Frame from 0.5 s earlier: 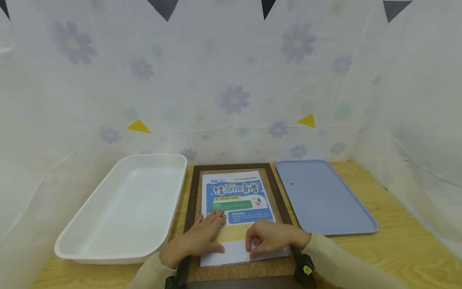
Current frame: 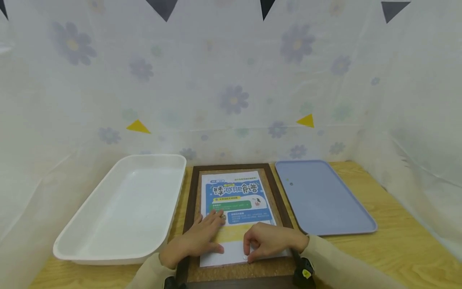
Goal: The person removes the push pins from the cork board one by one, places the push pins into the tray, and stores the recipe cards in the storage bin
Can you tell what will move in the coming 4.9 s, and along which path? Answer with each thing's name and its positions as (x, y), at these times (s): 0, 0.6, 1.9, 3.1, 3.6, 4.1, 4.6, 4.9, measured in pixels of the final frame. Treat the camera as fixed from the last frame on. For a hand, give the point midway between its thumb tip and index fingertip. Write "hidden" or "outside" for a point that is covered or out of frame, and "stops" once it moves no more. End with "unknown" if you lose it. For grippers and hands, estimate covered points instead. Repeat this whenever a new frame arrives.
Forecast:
small white push pin: (245, 258) (245, 257) (245, 256) (246, 257) (245, 258) (245, 257) (246, 256) (249, 248)
right hand: (249, 258) (248, 257) (248, 256) (249, 255) (249, 258) (249, 258) (250, 256) (253, 248)

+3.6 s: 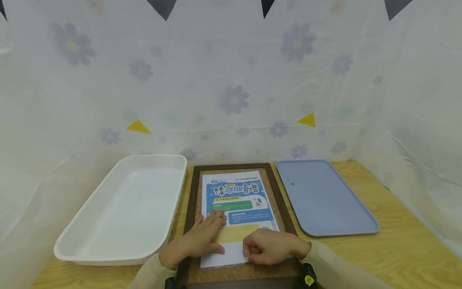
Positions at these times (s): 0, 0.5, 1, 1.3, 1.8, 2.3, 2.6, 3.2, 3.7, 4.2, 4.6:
small white push pin: (246, 258) (246, 258) (247, 257) (250, 249) (256, 240) (262, 229) (266, 222) (271, 213) (278, 202) (283, 197) (290, 195)
right hand: (250, 259) (250, 259) (251, 257) (254, 248) (259, 239) (264, 229) (269, 223) (275, 214) (282, 203) (287, 199) (292, 197)

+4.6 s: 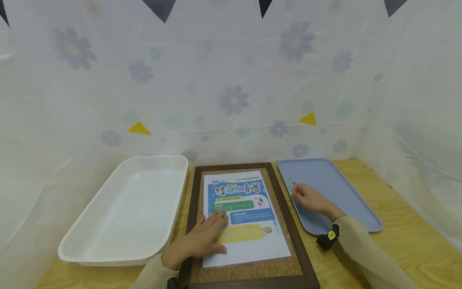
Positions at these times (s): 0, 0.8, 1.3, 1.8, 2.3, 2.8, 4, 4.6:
small white push pin: (292, 194) (301, 190) (301, 192) hidden hidden hidden hidden hidden
right hand: (294, 196) (305, 189) (305, 190) (302, 192) (297, 192) (283, 193) (271, 194) (271, 193)

